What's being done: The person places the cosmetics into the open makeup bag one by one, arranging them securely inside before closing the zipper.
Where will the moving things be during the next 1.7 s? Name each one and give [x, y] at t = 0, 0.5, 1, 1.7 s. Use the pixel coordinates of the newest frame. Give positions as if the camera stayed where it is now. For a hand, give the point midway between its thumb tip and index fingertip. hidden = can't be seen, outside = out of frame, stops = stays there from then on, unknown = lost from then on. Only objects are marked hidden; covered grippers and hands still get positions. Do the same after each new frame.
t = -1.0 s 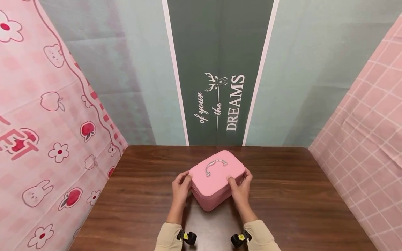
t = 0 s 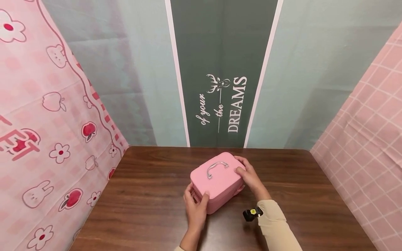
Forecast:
left hand: [203, 190] [201, 185] [199, 175] [199, 175]
right hand: [240, 164] [242, 165] [247, 173] [247, 175]

